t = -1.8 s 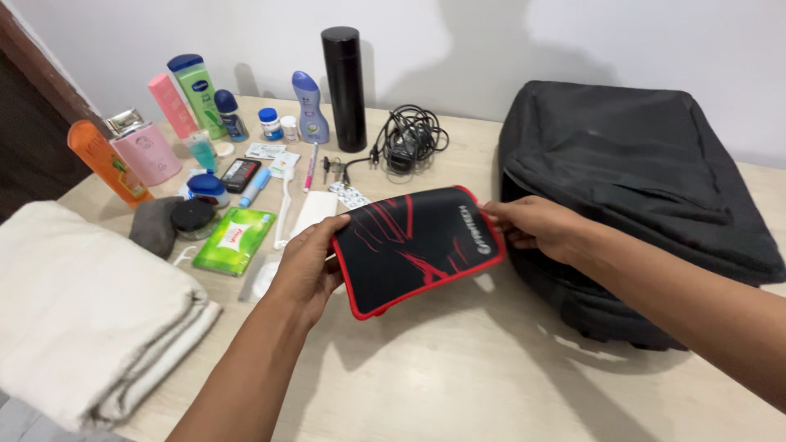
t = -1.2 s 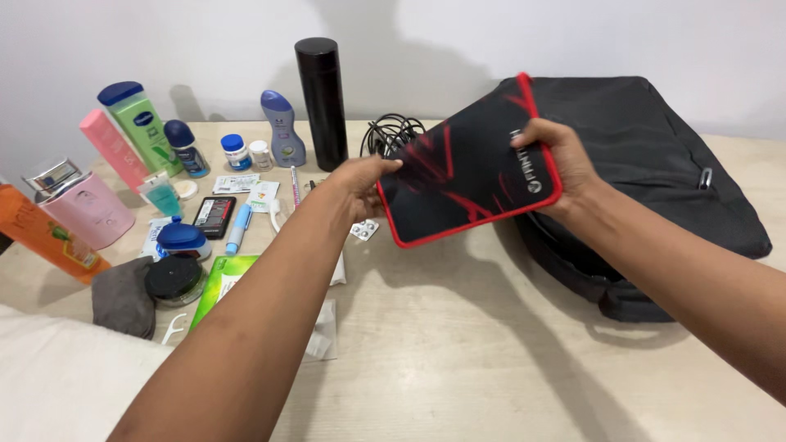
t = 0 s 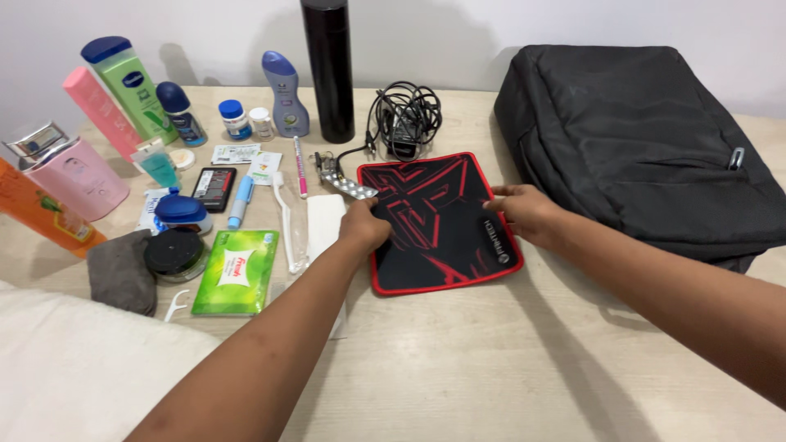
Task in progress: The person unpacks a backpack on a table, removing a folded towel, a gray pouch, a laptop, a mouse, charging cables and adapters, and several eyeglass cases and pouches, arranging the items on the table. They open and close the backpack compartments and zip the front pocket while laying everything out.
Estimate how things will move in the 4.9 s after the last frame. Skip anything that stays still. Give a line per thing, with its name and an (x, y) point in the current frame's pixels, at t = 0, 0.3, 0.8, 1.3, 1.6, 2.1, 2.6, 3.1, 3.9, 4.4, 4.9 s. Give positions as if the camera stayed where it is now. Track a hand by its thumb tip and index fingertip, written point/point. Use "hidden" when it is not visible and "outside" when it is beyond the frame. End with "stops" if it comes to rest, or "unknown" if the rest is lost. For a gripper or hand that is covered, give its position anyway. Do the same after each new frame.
black backpack: (639, 153) (639, 153) (637, 163) (638, 164) (627, 169) (623, 160) (642, 168) (635, 164) stops
gray zippered case with clip: hidden hidden hidden hidden (688, 165) (639, 158) (699, 178) (750, 260) (399, 433) (309, 395) (315, 412)
left hand: (386, 229)/(372, 198) (417, 217)/(398, 199) (565, 230)/(553, 241) (616, 231)/(628, 202) (623, 134)/(637, 69) (615, 131)/(644, 74) (663, 117)/(660, 81) (612, 197)/(591, 217) (338, 371)/(303, 354) (324, 319)/(290, 312) (330, 359)/(297, 343)
right hand: (488, 206)/(491, 193) (511, 244)/(507, 229) (663, 285)/(642, 265) (688, 277)/(662, 254) (650, 189)/(666, 140) (603, 182)/(617, 133) (672, 165)/(656, 163) (768, 248)/(702, 233) outside/(409, 376) (327, 382)/(338, 382) (331, 394)/(344, 388)

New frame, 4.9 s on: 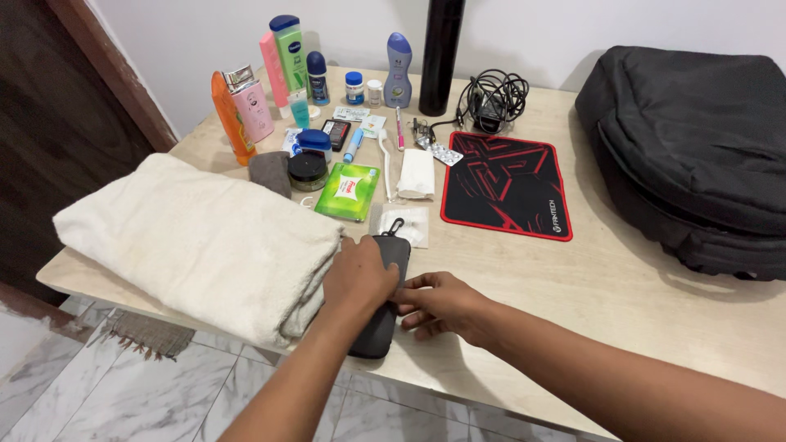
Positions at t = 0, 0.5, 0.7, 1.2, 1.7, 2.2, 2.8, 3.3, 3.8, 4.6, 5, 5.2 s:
black backpack: (690, 160) (690, 160) (690, 160) (711, 159) (706, 165) (700, 158) (696, 166) (692, 157) stops
maroon eyeglass case: hidden hidden hidden hidden hidden (666, 146) (709, 150) (760, 208) (585, 286) (448, 282) (451, 283) (462, 284)
left hand: (395, 270)/(369, 255) (465, 253)/(458, 235) (517, 252)/(502, 224) (681, 228)/(705, 224) (697, 158)/(762, 106) (690, 140)/(748, 93) (686, 149)/(743, 113) (702, 206)/(653, 195) (577, 316)/(518, 283) (472, 318)/(431, 274) (472, 326)/(437, 281) (474, 319)/(448, 293)
right hand: (393, 292)/(400, 298) (561, 259)/(545, 254) (663, 242)/(645, 234) (778, 237)/(738, 239) outside (644, 157)/(663, 159) (688, 162)/(685, 159) outside/(759, 211) (619, 245)/(592, 255) (461, 259)/(457, 271) (465, 264)/(463, 269) (488, 264)/(488, 257)

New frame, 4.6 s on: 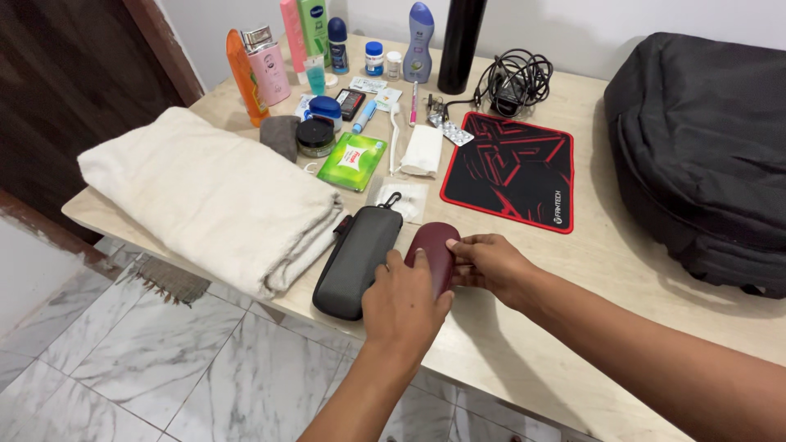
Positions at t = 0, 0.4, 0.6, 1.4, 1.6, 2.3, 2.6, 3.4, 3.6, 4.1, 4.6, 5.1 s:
black backpack: (703, 160) (703, 160) (703, 160) (703, 160) (712, 164) (705, 159) (708, 154) (739, 151) (751, 147) (741, 164) (763, 167) (753, 165)
black leather pouch: hidden hidden hidden hidden hidden hidden hidden hidden hidden (779, 213) (772, 250) (554, 286)
left hand: (449, 299)/(416, 251) (448, 306)/(420, 259) (450, 299)/(428, 271) (656, 237)/(656, 227) (683, 210)/(691, 187) (722, 40)/(708, 37) outside/(727, 1) outside outside (718, 47)/(695, 29) (701, 143)/(635, 107) (549, 271)/(527, 253)
right hand: (451, 242)/(447, 253) (454, 246)/(453, 252) (476, 248)/(479, 242) (761, 241)/outside (776, 257)/outside outside outside (675, 155)/(699, 147) (684, 168)/(706, 150) (705, 219)/(777, 176) (753, 234)/(762, 230) (584, 299)/(614, 275)

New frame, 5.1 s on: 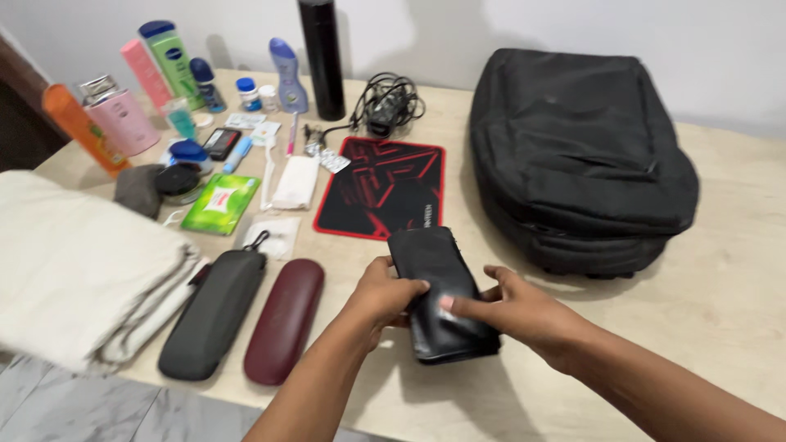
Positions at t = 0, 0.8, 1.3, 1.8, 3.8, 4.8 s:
black leather pouch: (442, 295) (389, 336) (385, 335) (373, 326) stops
left hand: (426, 283)/(413, 267) (390, 344)/(366, 322) (405, 348)/(370, 302) (485, 262)/(466, 228) unknown
right hand: (451, 307)/(494, 275) (410, 348)/(420, 341) (416, 348)/(425, 336) (500, 242)/(499, 262) (563, 131)/(572, 147) (548, 134)/(560, 141)

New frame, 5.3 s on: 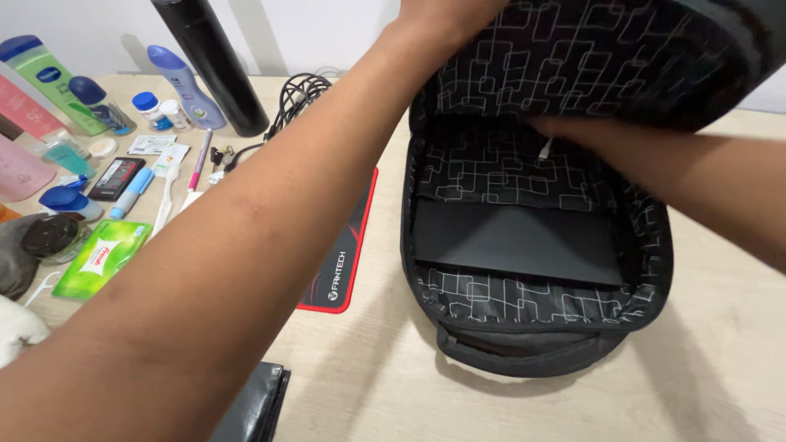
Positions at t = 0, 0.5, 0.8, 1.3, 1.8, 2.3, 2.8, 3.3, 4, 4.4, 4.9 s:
black backpack: hidden (548, 160) (543, 164) (532, 187) (535, 174) stops
white charger with cable: (547, 147) (528, 197) (530, 205) (527, 226) (475, 298) (314, 222) (292, 192) (315, 187) (247, 166) stops
right hand: (516, 144)/(537, 140) (516, 228)/(548, 170) (509, 234)/(551, 180) (512, 249)/(540, 194) (461, 328)/(476, 237) (296, 221)/(328, 203) (284, 196)/(308, 183) (310, 199)/(344, 166) (292, 204)/(332, 148) (356, 245)/(377, 212) (490, 303)/(491, 289)

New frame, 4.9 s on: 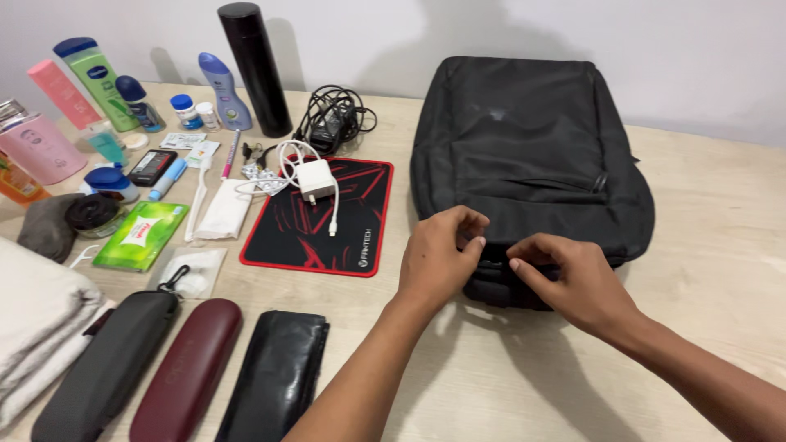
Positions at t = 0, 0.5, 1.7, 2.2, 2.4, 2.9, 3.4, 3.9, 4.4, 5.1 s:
black backpack: (526, 176) (528, 181) hidden hidden hidden (545, 167) (544, 182) (541, 184) (534, 183) (512, 175)
black wired mouse: hidden hidden hidden hidden hidden (471, 169) (471, 176) (513, 203) (473, 248) (310, 229)
left hand: (480, 242)/(481, 225) (499, 221)/(498, 218) unknown
right hand: (515, 264)/(512, 256) (560, 266)/(556, 258) (454, 126)/(468, 125) (440, 135)/(448, 139) (443, 139)/(450, 144) (475, 185)/(474, 144) (462, 205)/(483, 147) (493, 190)/(494, 183) (489, 236)/(481, 248) (300, 230)/(307, 229)

